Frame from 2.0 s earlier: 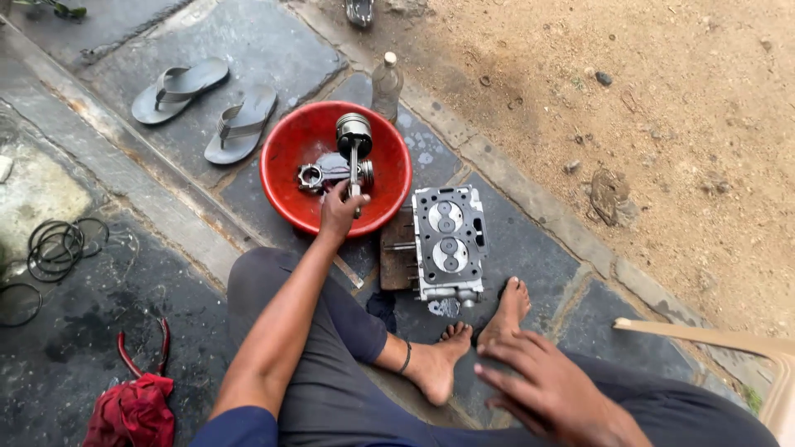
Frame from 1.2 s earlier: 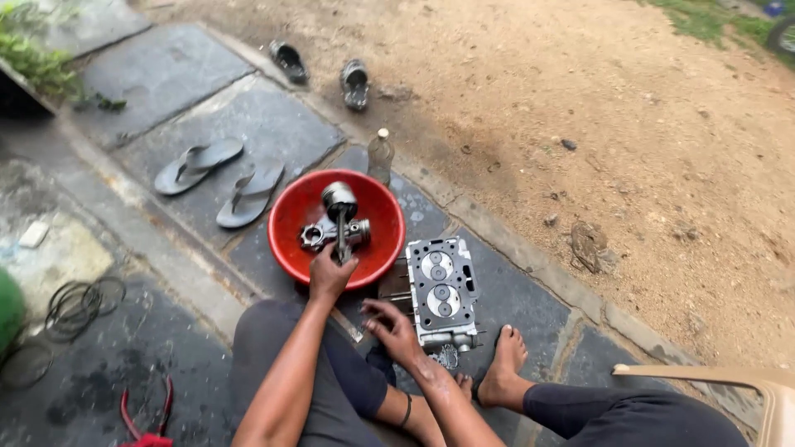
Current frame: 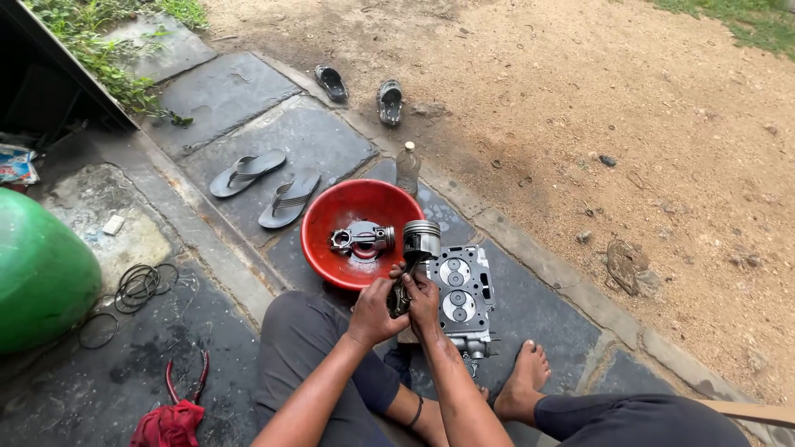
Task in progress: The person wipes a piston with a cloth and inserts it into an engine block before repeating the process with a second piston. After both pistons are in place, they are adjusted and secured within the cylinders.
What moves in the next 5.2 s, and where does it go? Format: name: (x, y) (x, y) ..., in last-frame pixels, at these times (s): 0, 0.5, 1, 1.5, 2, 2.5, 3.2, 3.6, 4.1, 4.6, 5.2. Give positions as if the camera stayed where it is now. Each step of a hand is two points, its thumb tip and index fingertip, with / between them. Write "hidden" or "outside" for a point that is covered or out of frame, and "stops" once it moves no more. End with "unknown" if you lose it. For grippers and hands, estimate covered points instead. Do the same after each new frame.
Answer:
metal piston with connecting rod: (415, 257) (439, 253) (441, 250) (422, 252) (414, 264) (413, 292) (408, 305) (418, 300) (418, 293) (421, 297) (407, 296)
red cloth: (168, 426) (191, 433) (117, 426) (308, 278) (384, 256) (372, 265) (383, 276) (381, 287) (361, 288) (368, 285) (347, 293)
left hand: (407, 312)/(395, 279) (200, 383)/(176, 371) (129, 420)/(106, 421) (273, 273)/(304, 245) (406, 268)/(397, 229) (384, 254)/(410, 256) (393, 271)/(412, 272) (384, 258)/(398, 257) (382, 268)/(398, 264) (398, 273)/(397, 255) (382, 274)/(377, 258)
right hand: (406, 274)/(397, 268) (429, 271)/(421, 263) (432, 265)/(425, 260) (416, 275)/(411, 262) (425, 301)/(427, 285) (427, 321)/(430, 303) (417, 327)/(399, 317) (417, 331)/(395, 322) (423, 318)/(432, 329) (430, 315)/(433, 297) (421, 328)/(424, 308)

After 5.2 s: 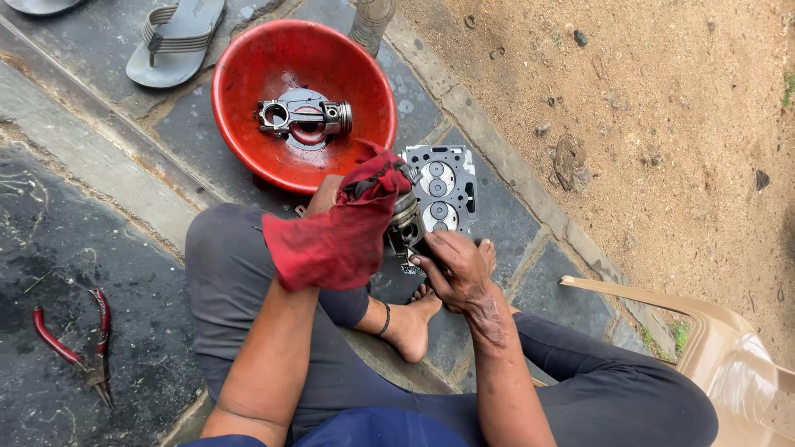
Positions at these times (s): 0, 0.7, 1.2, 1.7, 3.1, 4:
metal piston with connecting rod: (406, 227) (411, 267) (430, 257) (407, 227) (454, 171) (423, 163)
red cloth: (338, 230) (373, 212) (112, 281) (83, 329) stops
left hand: (377, 198)/(372, 175) (348, 171)/(360, 164) (94, 263)/(80, 252) (330, 281)/(311, 229) (419, 211)/(407, 156) (411, 192)/(408, 151)
right hand: (414, 263)/(420, 240) (427, 264)/(431, 266) (448, 232)/(436, 237) (414, 234)/(391, 238) (484, 168)/(478, 142) (425, 157)/(417, 133)

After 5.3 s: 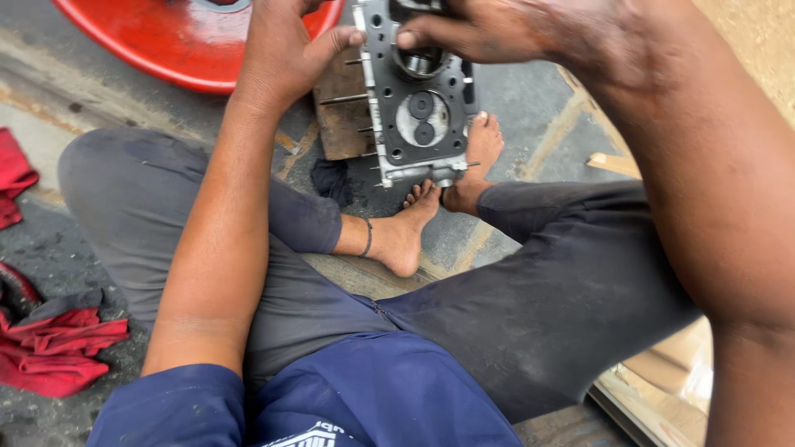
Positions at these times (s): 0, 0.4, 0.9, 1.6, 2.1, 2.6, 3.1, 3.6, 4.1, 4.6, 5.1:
metal piston with connecting rod: (420, 43) (439, 47) (428, 52) (432, 58) (411, 58) (410, 59) (411, 56) (407, 55) (416, 58) (404, 49) (388, 46)
left hand: (373, 55)/outside (342, 23)/outside (396, 69)/(368, 1) (393, 64)/(397, 14) (369, 59)/(347, 18) (366, 63)/(346, 5) (378, 60)/(351, 8) (371, 54)/(343, 3) (377, 56)/(359, 4) (390, 108)/outside (373, 94)/outside
right hand: (420, 48)/(434, 16) (453, 72)/(435, 14) (447, 71)/(427, 17) (564, 97)/(581, 58) (615, 182)/(597, 109) (609, 184)/(584, 118) (604, 186)/(581, 122) (599, 191)/(578, 128) (598, 196)/(578, 134) (597, 201)/(582, 138) (595, 208)/(576, 150)

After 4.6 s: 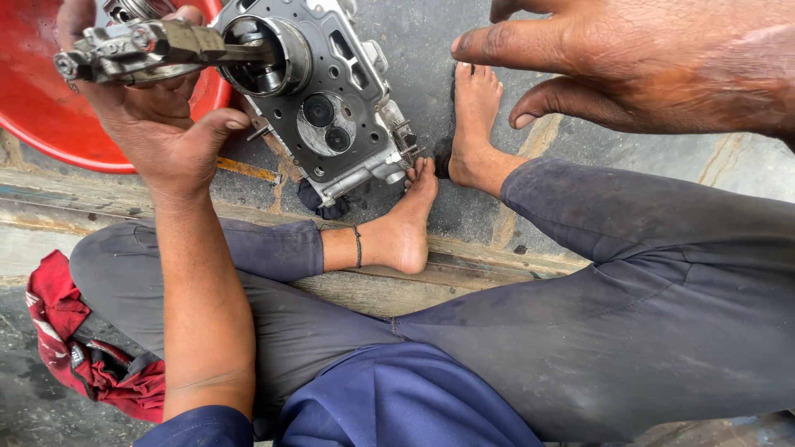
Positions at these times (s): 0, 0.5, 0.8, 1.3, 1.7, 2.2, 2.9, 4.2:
metal piston with connecting rod: (211, 53) (210, 53) (222, 53) (245, 62) (220, 62) stops
left hand: (227, 122)/(110, 30) (247, 99)/(81, 56) (210, 82)/(80, 41) (232, 85)/(140, 34) (220, 77)/(133, 37) (230, 83)/(134, 34) (219, 79)/(178, 53) (218, 83)/(181, 65)
right hand: (527, 124)/(467, 49) (537, 132)/(479, 64) (540, 136)/(481, 65) (578, 99)/(521, 33) (584, 68)/(535, 1) (586, 69)/(535, 6) (568, 75)/(517, 14) (398, 111)/(287, 52)

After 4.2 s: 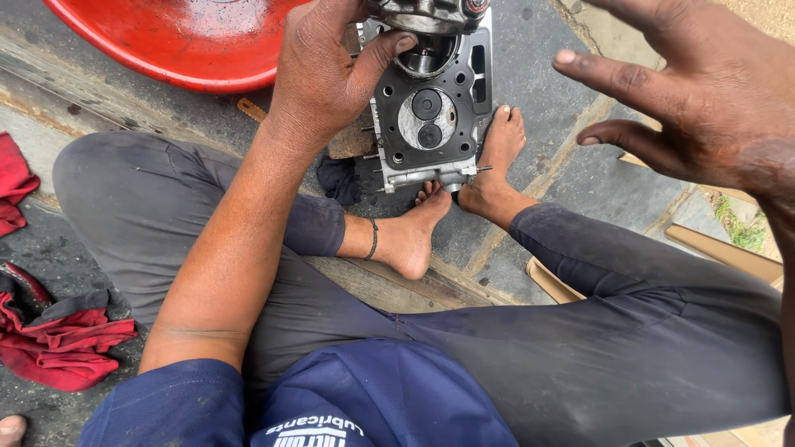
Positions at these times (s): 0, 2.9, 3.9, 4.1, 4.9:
metal piston with connecting rod: (426, 27) hidden (410, 14) stops
left hand: (404, 41)/(388, 6) (397, 66)/outside (394, 56)/outside stops

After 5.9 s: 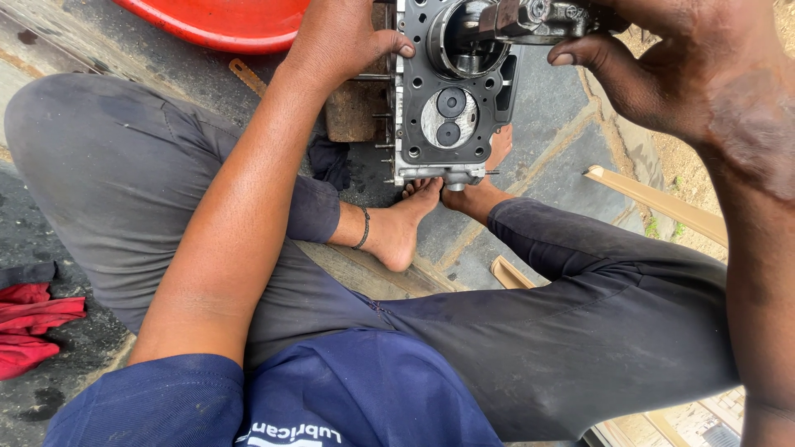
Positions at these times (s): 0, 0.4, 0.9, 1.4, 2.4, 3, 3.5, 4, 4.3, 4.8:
metal piston with connecting rod: (494, 27) (498, 30) (487, 32) (480, 28) (467, 23) (469, 15) (473, 17) (472, 17) (476, 21) (482, 25)
left hand: (412, 51)/(389, 2) (405, 32)/(379, 8) (399, 91)/(378, 70) (397, 97)/(390, 82) (394, 98)/(385, 87) (419, 116)/(384, 84) (420, 120)/(386, 72) (416, 113)/(381, 68) (406, 106)/(377, 68) (400, 108)/(380, 75)
right hand: (561, 66)/(585, 28) (565, 66)/(586, 30) (552, 65)/(564, 25) (545, 59)/(559, 26) (533, 56)/outside (535, 52)/(556, 14) (535, 51)/(562, 16) (540, 55)/(554, 19) (538, 59)/(552, 21) (540, 66)/(559, 34)

